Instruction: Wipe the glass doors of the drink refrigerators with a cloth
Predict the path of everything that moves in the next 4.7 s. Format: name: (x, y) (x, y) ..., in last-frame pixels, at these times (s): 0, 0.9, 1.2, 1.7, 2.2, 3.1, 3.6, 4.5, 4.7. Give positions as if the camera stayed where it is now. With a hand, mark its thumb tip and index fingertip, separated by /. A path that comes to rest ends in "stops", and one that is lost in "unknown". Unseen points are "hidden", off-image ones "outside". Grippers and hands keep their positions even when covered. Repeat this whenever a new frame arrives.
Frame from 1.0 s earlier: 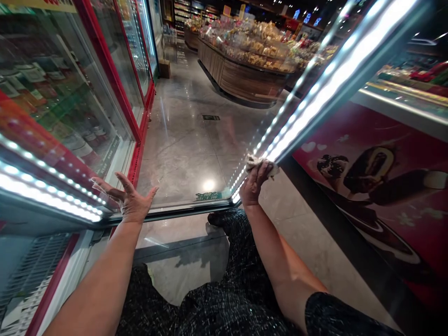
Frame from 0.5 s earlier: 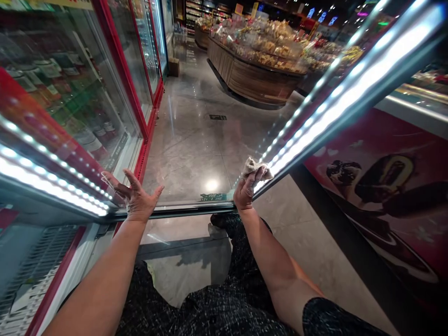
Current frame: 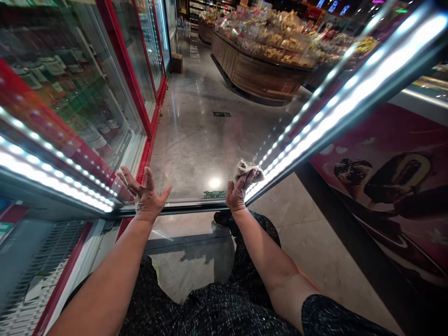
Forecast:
beige cleaning cloth: (249, 172) (224, 186) (225, 178) (210, 180) (195, 183) (164, 180) (151, 177) (129, 184) (118, 178)
left hand: (170, 186)/(147, 165) (168, 195)/(158, 174) (167, 195)/(158, 175) (155, 193)/(141, 173) (145, 191)/(124, 171) (132, 193)/(117, 174) (124, 193)/(99, 173) (106, 198)/(92, 175) (97, 194)/(82, 175)
right hand: (230, 182)/(247, 172) (212, 196)/(218, 182) (210, 191)/(213, 178) (200, 194)/(197, 182) (189, 196)/(181, 185) (164, 195)/(146, 185) (150, 195)/(132, 182) (122, 199)/(107, 194) (113, 197)/(95, 191)

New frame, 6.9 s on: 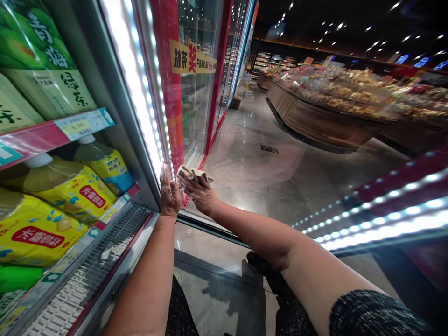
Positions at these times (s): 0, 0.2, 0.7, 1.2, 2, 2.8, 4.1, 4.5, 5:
beige cleaning cloth: (195, 176) (197, 168) (204, 178) (218, 182) (242, 202) (268, 207) (338, 223) (342, 226) (367, 236)
left hand: (173, 182)/(169, 164) (175, 182)/(170, 163) (177, 182)/(172, 163) (199, 185)/(183, 167) (223, 199)/(208, 175) (231, 201)/(217, 179) (235, 202)/(230, 183) (235, 198)/(224, 178) (235, 199)/(223, 178)
right hand: (187, 190)/(176, 184) (188, 185)/(176, 176) (198, 193)/(187, 182) (212, 197)/(201, 186) (236, 210)/(226, 201) (255, 217)/(251, 205) (312, 223)/(343, 221) (316, 226)/(347, 226) (337, 236)/(352, 226)

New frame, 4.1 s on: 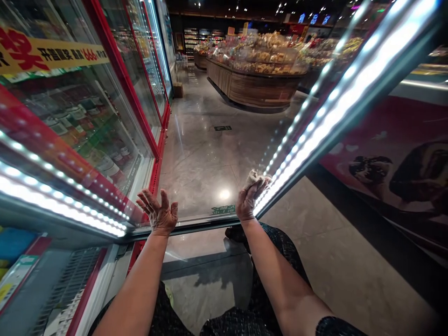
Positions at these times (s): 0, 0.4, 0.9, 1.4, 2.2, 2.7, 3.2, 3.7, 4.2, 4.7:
beige cleaning cloth: (258, 181) (263, 182) (281, 181) (281, 171) (261, 166) (244, 173) (227, 177) (212, 179) (196, 183) (179, 183)
left hand: (175, 202)/(158, 187) (171, 198)/(152, 183) (172, 199)/(152, 183) (166, 197)/(146, 181) (166, 198)/(148, 182) (165, 198)/(149, 182) (156, 196)/(138, 181) (152, 196)/(136, 181) (147, 197)/(137, 183) (137, 198)/(128, 183)
right hand: (243, 190)/(260, 179) (249, 190)/(265, 180) (265, 190)/(270, 178) (261, 180)/(276, 166) (245, 182)/(256, 167) (231, 188)/(230, 175) (218, 192)/(210, 181) (207, 193)/(195, 184) (194, 197)/(179, 189) (178, 199)/(161, 190)

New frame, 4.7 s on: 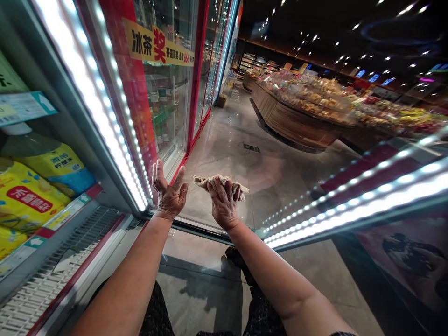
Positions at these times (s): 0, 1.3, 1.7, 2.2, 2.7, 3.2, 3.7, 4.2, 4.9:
beige cleaning cloth: (221, 186) (187, 185) (178, 177) (166, 169) (154, 161) (148, 155) (142, 139) (148, 136) (161, 143)
left hand: (186, 184)/(185, 168) (164, 178)/(155, 160) (155, 179)/(150, 160) (150, 178)/(141, 158) (142, 176)/(132, 157) (132, 178)/(121, 156) (123, 175)/(106, 148) (122, 145)/(114, 111) (123, 151)/(115, 110)
right hand: (214, 200)/(205, 186) (177, 197)/(165, 186) (167, 190)/(154, 180) (152, 183)/(141, 172) (140, 177)/(130, 166) (133, 171)/(121, 159) (131, 156)/(114, 147) (137, 153)/(118, 145) (151, 160)/(135, 154)

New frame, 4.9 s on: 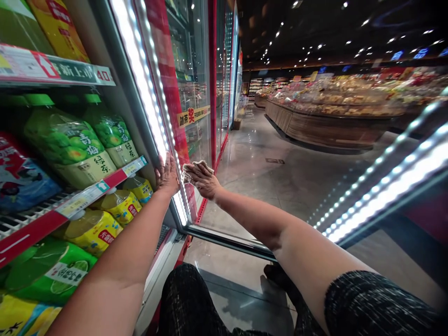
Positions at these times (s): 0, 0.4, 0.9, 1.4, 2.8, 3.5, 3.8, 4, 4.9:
beige cleaning cloth: (198, 171) (203, 179) (217, 180) (233, 181) (278, 197) (302, 209) (319, 209) (327, 205) (370, 202)
left hand: (177, 180)/(173, 156) (182, 184)/(173, 156) (192, 178)/(174, 158) (207, 176)/(178, 157) (208, 178)/(178, 159) (208, 178)/(176, 160) (209, 179)/(178, 159) (209, 178)/(178, 159) (214, 177)/(180, 159)
right hand: (193, 183)/(184, 180) (198, 189)/(189, 185) (212, 192)/(202, 185) (228, 195)/(217, 188) (273, 209)/(263, 201) (298, 216)/(287, 207) (306, 215)/(305, 203) (314, 213)/(319, 200) (346, 210)/(361, 195)

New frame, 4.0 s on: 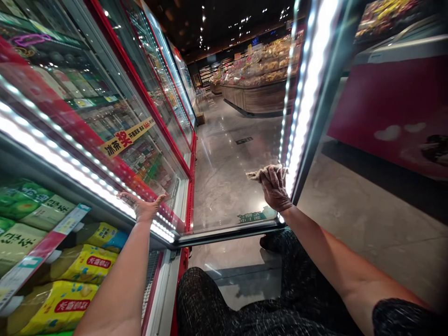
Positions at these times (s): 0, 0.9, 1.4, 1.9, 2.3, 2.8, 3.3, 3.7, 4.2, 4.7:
beige cleaning cloth: (267, 175) (288, 161) (271, 161) (254, 168) (244, 177) (230, 182) (218, 186) (210, 192) (192, 189) (179, 188)
right hand: (263, 185)/(259, 173) (278, 174)/(279, 158) (263, 175)/(264, 161) (249, 181)/(241, 171) (241, 187)/(230, 179) (229, 193)/(218, 186) (219, 196)/(205, 190) (211, 201)/(198, 196) (192, 201)/(179, 195) (179, 202)/(165, 196)

